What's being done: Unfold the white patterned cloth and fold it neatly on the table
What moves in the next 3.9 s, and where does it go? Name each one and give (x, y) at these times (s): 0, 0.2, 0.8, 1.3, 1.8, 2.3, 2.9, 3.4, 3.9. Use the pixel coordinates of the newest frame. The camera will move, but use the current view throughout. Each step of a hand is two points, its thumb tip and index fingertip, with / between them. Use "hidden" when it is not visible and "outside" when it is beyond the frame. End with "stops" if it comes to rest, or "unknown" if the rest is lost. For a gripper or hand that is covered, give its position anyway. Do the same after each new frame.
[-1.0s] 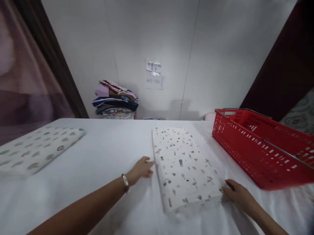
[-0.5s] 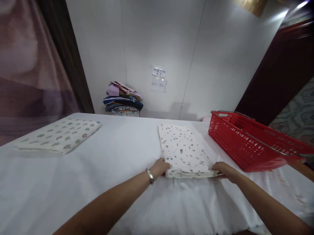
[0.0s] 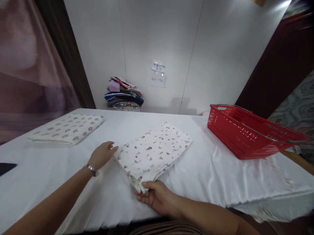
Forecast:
white cloth with small printed motifs: (152, 153) (151, 153) (151, 151) (146, 154) (149, 143) (157, 102) (158, 142) stops
left hand: (118, 148)/(116, 147) (133, 183)/(137, 170) (134, 181)/(144, 176) (99, 185)/(111, 168) unknown
right hand: (142, 186)/(140, 181) (145, 187)/(141, 182) (169, 164)/(161, 168) (191, 144)/(188, 144) (187, 134)/(184, 131) (195, 99)/(194, 95) (190, 150)/(191, 147) (193, 148)/(193, 144) (192, 135)/(192, 136)

